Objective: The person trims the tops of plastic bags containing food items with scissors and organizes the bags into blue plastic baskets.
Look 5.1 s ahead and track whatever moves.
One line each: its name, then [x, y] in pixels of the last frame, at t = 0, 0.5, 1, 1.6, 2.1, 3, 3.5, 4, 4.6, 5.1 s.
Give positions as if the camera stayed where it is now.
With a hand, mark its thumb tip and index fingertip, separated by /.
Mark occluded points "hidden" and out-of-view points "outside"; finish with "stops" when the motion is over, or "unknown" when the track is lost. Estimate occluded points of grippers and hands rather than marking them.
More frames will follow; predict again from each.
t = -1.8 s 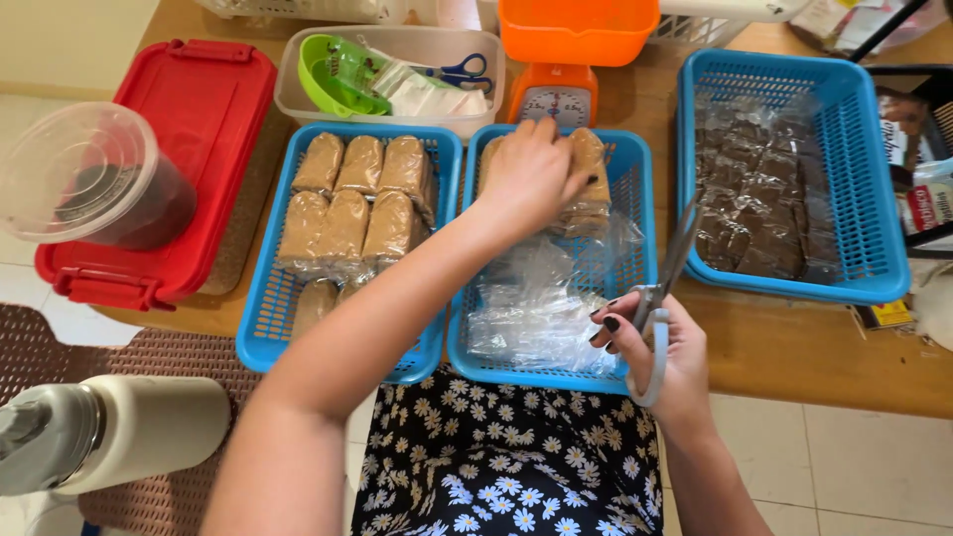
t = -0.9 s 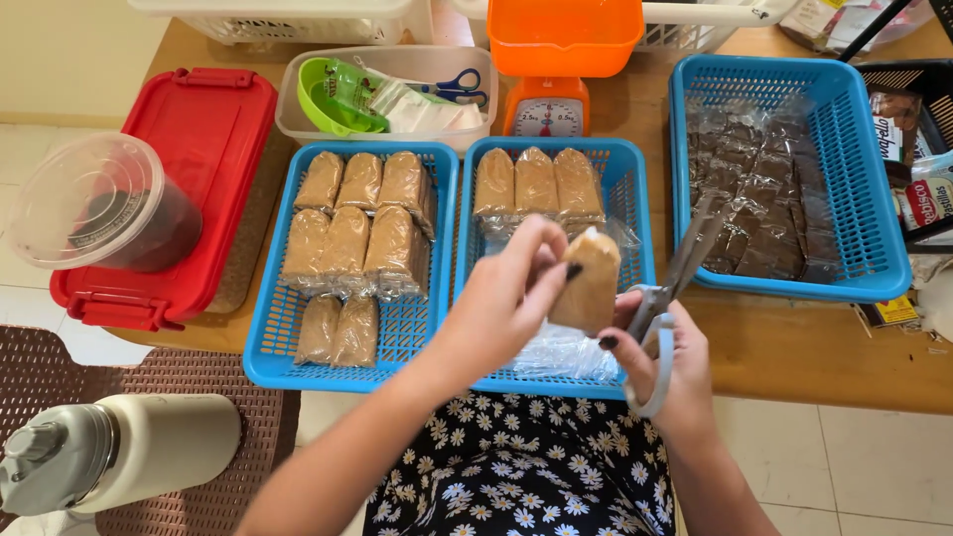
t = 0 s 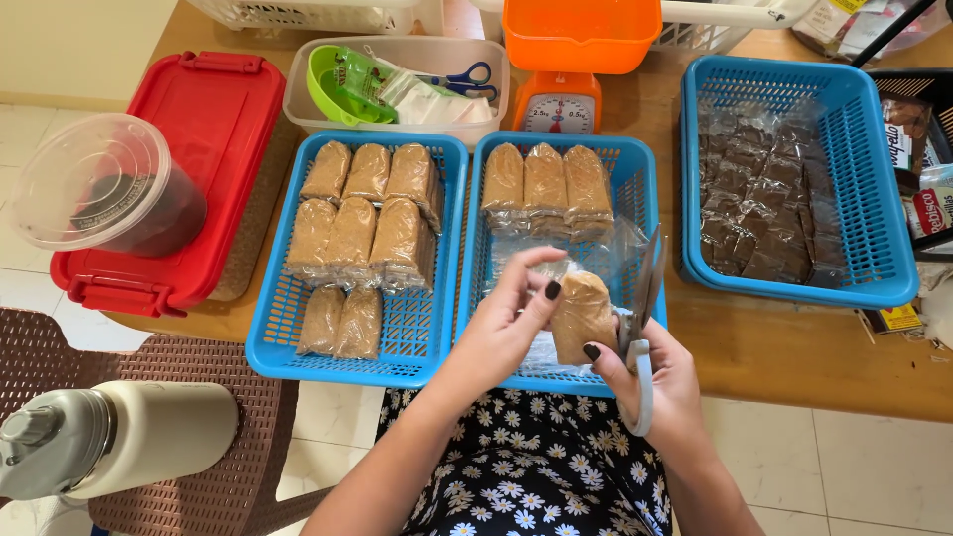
large scissors with pale blue-gray handles: [639, 335] [631, 343] [617, 351] [666, 356] [668, 356] [691, 349] [666, 323] [683, 328] [677, 330] [657, 318]
small plastic bag of brown sugar: [582, 319] [576, 329] [559, 336] [542, 356] [539, 365] [534, 354] [593, 333] [605, 333] [600, 331] [584, 322]
left hand: [553, 289]/[560, 257] [552, 293]/[572, 267] [546, 290]/[561, 262] [555, 320]/[580, 279] [558, 338]/[587, 292] [547, 328]/[572, 275] [535, 272]/[553, 264] [558, 311]/[552, 298] [586, 324]/[599, 274] [571, 309]/[579, 283]
right hand: [593, 352]/[593, 317] [587, 359]/[584, 327] [583, 368]/[581, 343] [663, 405]/[681, 391] [664, 401]/[688, 394] [687, 390]/[688, 377] [612, 342]/[623, 333] [627, 344]/[637, 332] [621, 345]/[632, 331] [601, 333]/[612, 324]

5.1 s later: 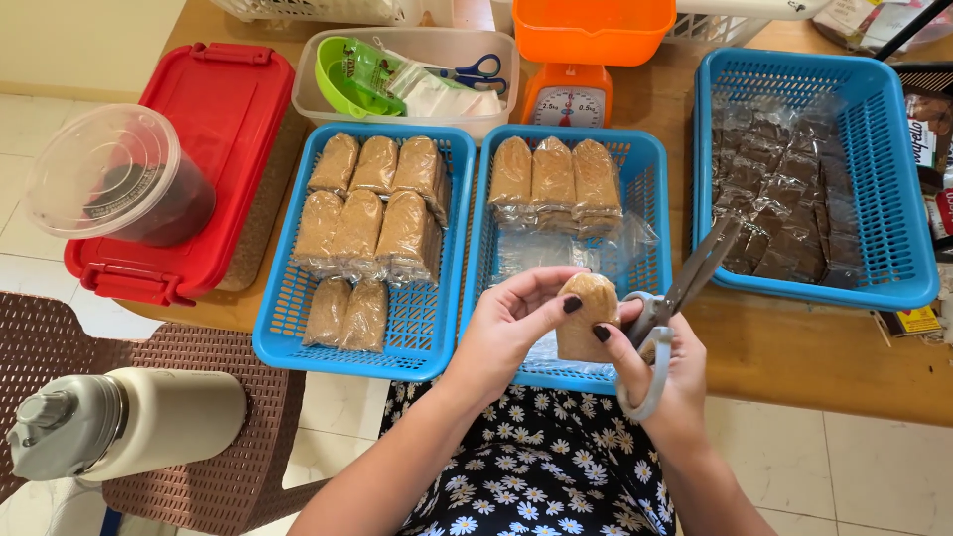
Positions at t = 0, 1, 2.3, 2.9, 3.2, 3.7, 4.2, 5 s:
large scissors with pale blue-gray handles: [663, 314] [674, 312] [676, 311] [674, 311] [675, 309] [670, 317] [651, 334] [675, 368]
small plastic bag of brown sugar: [588, 317] [399, 320] stops
small plastic bag of brown sugar: [552, 173] [552, 173] [552, 173] [559, 174] [567, 178] [608, 306] [586, 324] [549, 351]
left hand: [575, 304]/[584, 278] [405, 291]/[401, 298] [507, 250]/[507, 232] [555, 164]/[534, 149] [564, 168]/[560, 154] [598, 286]/[597, 245] [564, 277]/[583, 253] [571, 330]/[603, 287]
right hand: [605, 328]/[617, 320] [624, 329]/[626, 318] [620, 323]/[624, 319] [619, 326]/[623, 321] [622, 320]/[625, 315] [610, 334]/[626, 317] [592, 354]/[605, 337] [689, 432]/[684, 406]

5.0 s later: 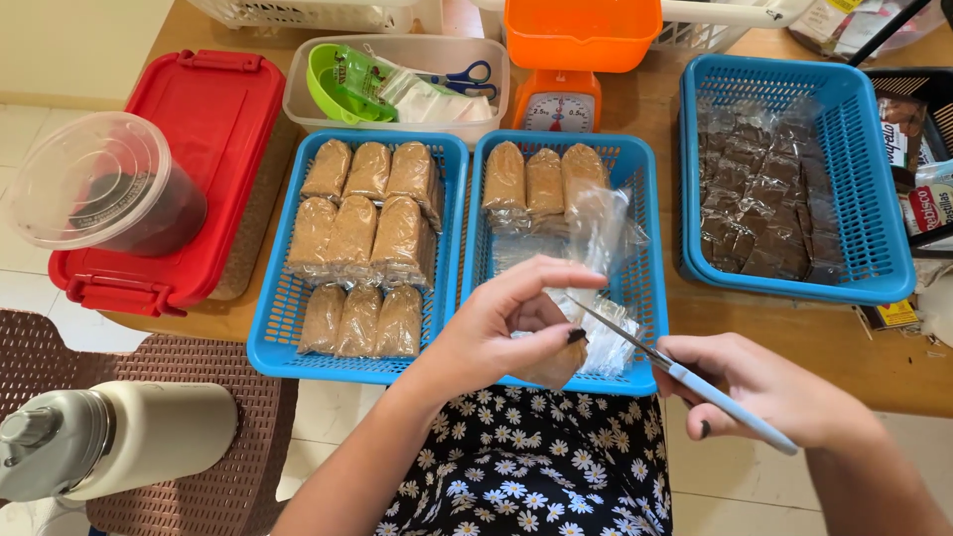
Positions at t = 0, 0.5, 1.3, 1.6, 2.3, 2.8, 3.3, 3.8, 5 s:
large scissors with pale blue-gray handles: [670, 366] [677, 370] [672, 369] [670, 369] [649, 322] [671, 321] [656, 324] [665, 311] [669, 309]
small plastic bag of brown sugar: [551, 351] [545, 365] [545, 362] [544, 362] [588, 331] [609, 326] [594, 332] [416, 269] [320, 324]
left hand: [570, 331]/[600, 288] [569, 351]/[604, 315] [568, 351]/[602, 315] [568, 350]/[602, 311] [568, 280]/[578, 237] [566, 299]/[571, 275] [576, 320]/[594, 283] [412, 253]/[418, 229] [305, 351]/[328, 313]
right hand: [686, 428]/[679, 403] [674, 415]/[692, 411] [666, 403]/[679, 418] [662, 404]/[688, 417] [603, 344]/[611, 326] [623, 336]/[634, 328] [606, 342]/[615, 327] [618, 333]/[614, 317] [633, 325]/[624, 318]

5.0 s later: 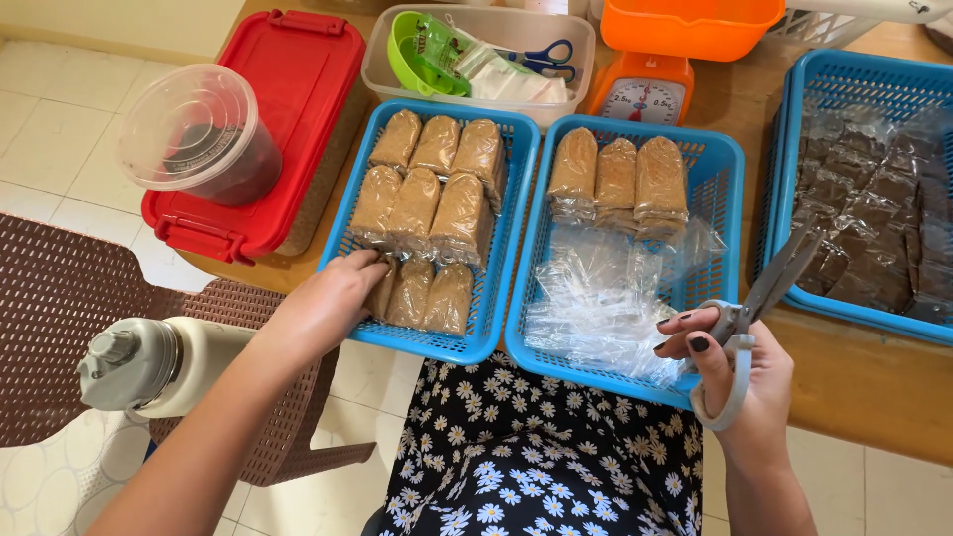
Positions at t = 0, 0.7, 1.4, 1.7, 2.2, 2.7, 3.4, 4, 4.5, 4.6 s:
large scissors with pale blue-gray handles: [740, 322] [737, 326] [734, 326] [733, 324] [719, 317] [700, 345] [729, 349] [753, 374] stops
small plastic bag of brown sugar: [573, 164] [573, 164] [580, 163] [592, 158] [661, 298] [641, 323] [625, 312] [614, 333] stops
left hand: [355, 313]/[380, 279] [534, 231]/[530, 217] [585, 162]/[564, 139] [578, 151]/[578, 141] [643, 290]/[630, 261] [635, 276]/[652, 246] [629, 294]/[663, 255] [635, 327]/[675, 295] [639, 337]/[681, 310] [641, 338]/[679, 310]
right hand: [698, 333]/[686, 325] [688, 331]/[682, 325] [688, 334]/[681, 327] [686, 334]/[679, 327] [652, 332]/[669, 318] [640, 358]/[650, 346] [702, 388]/[686, 352] [747, 422]/[769, 423] [738, 415]/[737, 419] [733, 414]/[739, 422]

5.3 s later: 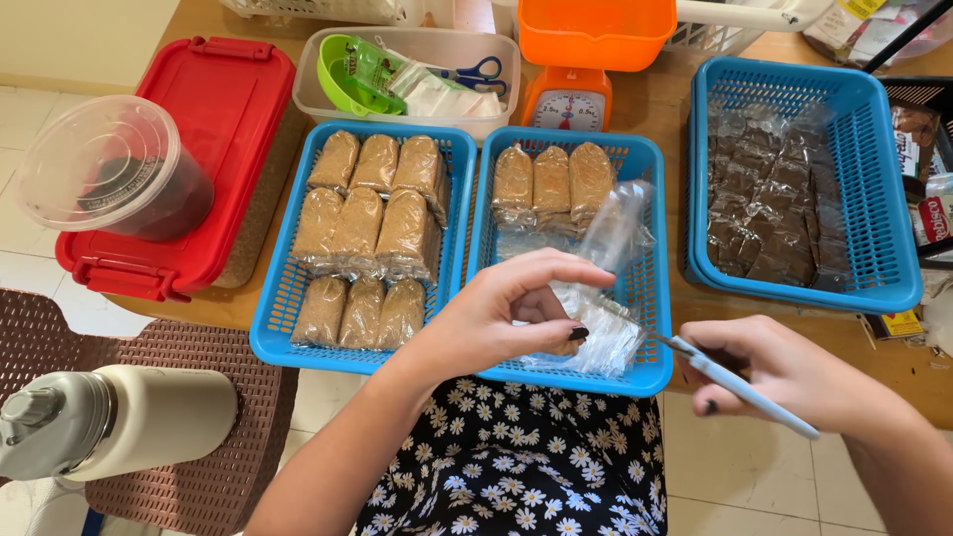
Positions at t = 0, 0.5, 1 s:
large scissors with pale blue-gray handles: [695, 357] [666, 321] [684, 319]
small plastic bag of brown sugar: [548, 328] [598, 324] [616, 317]
left hand: [575, 329]/[606, 288] [562, 259]/[578, 236] [576, 292]/[575, 268]
right hand: [687, 399]/[700, 395] [612, 345]/[624, 320] [627, 336]/[643, 317]

